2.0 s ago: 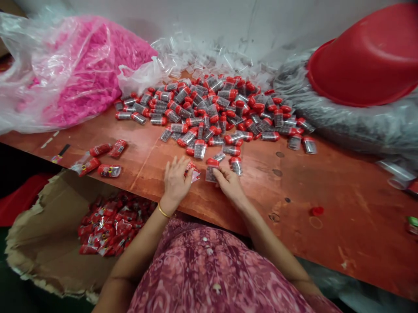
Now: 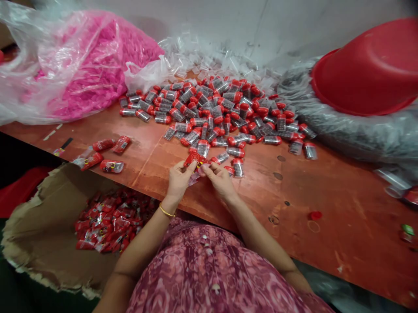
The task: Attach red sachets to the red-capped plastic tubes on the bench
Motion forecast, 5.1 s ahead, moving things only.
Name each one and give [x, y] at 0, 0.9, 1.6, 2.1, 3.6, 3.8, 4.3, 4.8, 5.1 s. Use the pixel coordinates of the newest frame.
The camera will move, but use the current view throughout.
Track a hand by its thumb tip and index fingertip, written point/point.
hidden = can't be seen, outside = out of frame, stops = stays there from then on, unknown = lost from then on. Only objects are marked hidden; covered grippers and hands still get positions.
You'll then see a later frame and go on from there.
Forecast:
red-capped plastic tube: hidden [226, 175] [225, 186] [218, 183] [214, 178] [214, 173] [209, 176] [158, 167] [135, 163]
red printed sachet: [195, 162] [199, 167] [207, 172] [204, 168] [202, 160] [206, 163] [199, 165] [155, 163] [135, 163]
tube in red printed wrapper: [112, 166] [112, 166] [112, 166] [112, 166] [112, 166] [112, 166] [112, 166] [112, 166] [96, 167]
left hand: [199, 161]/[198, 165] [199, 162]/[196, 166] [209, 168]/[206, 172] [213, 172]/[207, 170] [209, 173]/[211, 175] [210, 173]/[211, 173] [210, 169]/[208, 170] unknown
right hand: [202, 166]/[198, 165] [213, 177]/[225, 170] [228, 193]/[229, 199] [219, 187]/[221, 194] [212, 180]/[208, 183] [213, 181]/[208, 183] [212, 183]/[208, 181] [217, 164]/[215, 157] [218, 171]/[215, 161]

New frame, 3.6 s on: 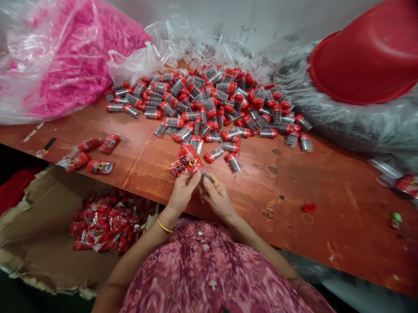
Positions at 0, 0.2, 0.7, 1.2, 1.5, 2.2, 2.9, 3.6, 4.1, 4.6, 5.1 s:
red-capped plastic tube: [204, 178] [205, 173] [199, 176] [146, 168] [121, 165] stops
red-capped plastic tube: [214, 155] [214, 155] [214, 155] [211, 157] [209, 162] [218, 162] [218, 162] [213, 164] [214, 167] [209, 182] [207, 190]
red printed sachet: [191, 160] [196, 162] [188, 165] [143, 165] [121, 165] stops
red printed sachet: hidden hidden hidden [185, 170] [185, 170] [190, 172] [196, 166] [185, 167] [187, 167] [195, 170] [193, 172]
tube in red printed wrapper: [100, 167] [100, 167] [100, 167] [100, 167] [77, 171] hidden hidden hidden hidden hidden hidden
right hand: [204, 179]/[200, 182] [205, 180]/[201, 182] [204, 182]/[201, 179] [211, 161]/[209, 154] [212, 168]/[208, 157] [199, 170]/[197, 167] [199, 162]/[199, 171] [213, 169]/[212, 159] [216, 172]/[218, 170] [214, 190]/[207, 174] [212, 197]/[205, 183]

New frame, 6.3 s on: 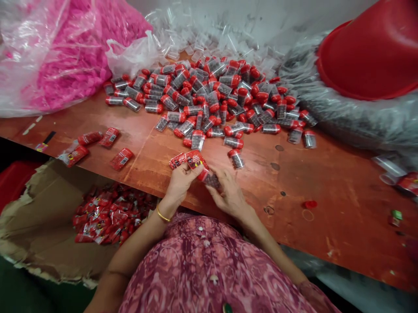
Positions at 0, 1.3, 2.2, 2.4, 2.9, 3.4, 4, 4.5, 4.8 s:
red-capped plastic tube: [209, 177] [193, 172] [137, 169] stops
red-capped plastic tube: [236, 159] [236, 159] [224, 160] [244, 162] [244, 162] [244, 162] [244, 162] [244, 162] [240, 161]
red printed sachet: [195, 161] [185, 166] [137, 169] stops
red printed sachet: hidden hidden [191, 162] [194, 162] [201, 152] [211, 147] [213, 151] [207, 157] [199, 159]
left hand: [206, 165]/[201, 165] [188, 174]/[187, 176] [189, 164]/[191, 161] [188, 162]/[191, 160] [192, 165]/[188, 154] [197, 162]/[198, 157] [200, 157]/[197, 149] [210, 154]/[205, 166] [203, 151]/[199, 160]
right hand: [209, 185]/[206, 165] [186, 182]/[198, 171] [212, 168]/[212, 161] [199, 166]/[200, 160] [206, 156]/[203, 165] [217, 152]/[213, 160] [219, 150]/[216, 159] [215, 155]/[210, 162] [230, 160]/[230, 157]

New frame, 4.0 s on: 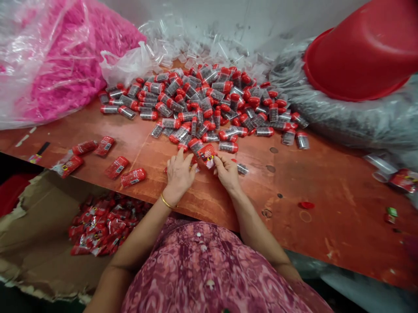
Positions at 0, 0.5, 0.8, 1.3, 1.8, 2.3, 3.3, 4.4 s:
red-capped plastic tube: [240, 167] [240, 167] [235, 166] [232, 170] [218, 189] [213, 187] [203, 178] [138, 177]
red printed sachet: [208, 156] [202, 162] [194, 165] [195, 167] [197, 171] [195, 172] [194, 166] [138, 177]
left hand: [195, 163]/[192, 155] [205, 161]/[200, 172] [198, 158]/[194, 166] [193, 160]/[192, 166] [197, 163]/[196, 171] [201, 167]/[199, 174] [205, 173]/[200, 171] [155, 175]/[153, 178]
right hand: [213, 155]/[212, 164] [209, 161]/[206, 168] [225, 165]/[225, 162] [234, 173]/[231, 174] [224, 186]/[220, 190] [219, 182]/[217, 189] [210, 178]/[205, 179] [182, 167]/[191, 160]

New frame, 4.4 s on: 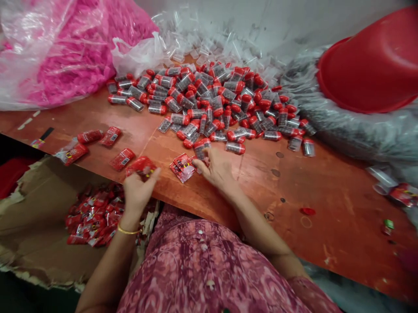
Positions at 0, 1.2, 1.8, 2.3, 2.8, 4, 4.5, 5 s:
red-capped plastic tube: [146, 170] [134, 178] stops
red-capped plastic tube: [202, 149] [226, 161] [226, 161] [222, 161] [220, 187] [203, 177] [201, 175] [194, 170]
red printed sachet: [146, 170] [134, 178] stops
red printed sachet: [183, 167] [205, 161] [202, 170] [194, 166] [199, 171] [190, 165] [193, 162] [191, 165]
left hand: [163, 169]/[159, 172] [203, 161]/[206, 156] [208, 168]/[202, 170] [196, 158]/[193, 162] [203, 165]/[199, 169] [205, 168]/[202, 167] [210, 168]/[210, 167] [204, 168]/[207, 168]
right hand: [190, 163]/[198, 157] [207, 162]/[205, 165] [210, 172]/[206, 180] [225, 168]/[222, 163] [225, 185]/[222, 191] [206, 176]/[202, 180] [208, 176]/[202, 177] [205, 177]/[206, 179]

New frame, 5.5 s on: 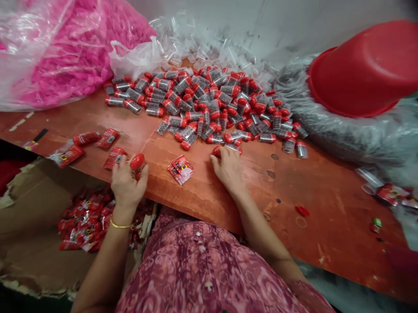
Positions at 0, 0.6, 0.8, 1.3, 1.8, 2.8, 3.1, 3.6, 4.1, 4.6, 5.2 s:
red-capped plastic tube: [219, 152] [216, 160] [216, 161] [219, 163] [219, 163] [215, 184] [213, 184] [210, 190] [208, 184] [203, 168] [200, 176]
red printed sachet: [180, 169] [180, 169] [184, 168] [189, 163] [195, 165] [198, 166] [197, 169] [197, 174] [198, 171] [199, 162] [189, 165]
left hand: [150, 169]/[146, 163] [182, 167]/[180, 159] [185, 166]/[186, 164] [186, 162]/[188, 157] [198, 164]/[195, 170] [196, 162]/[194, 167] [201, 163]/[197, 170] [200, 163]/[197, 171] [207, 169]/[200, 169] [212, 173]/[204, 168] [204, 166]/[200, 171]
right hand: [210, 157]/[213, 154] [202, 173]/[203, 165] [203, 174]/[201, 169] [189, 164]/[190, 164] [200, 165]/[202, 176] [223, 180]/[215, 185] [220, 183]/[213, 189] [217, 187]/[211, 195] [215, 182]/[208, 189] [212, 173]/[208, 172] [208, 175]/[208, 175]

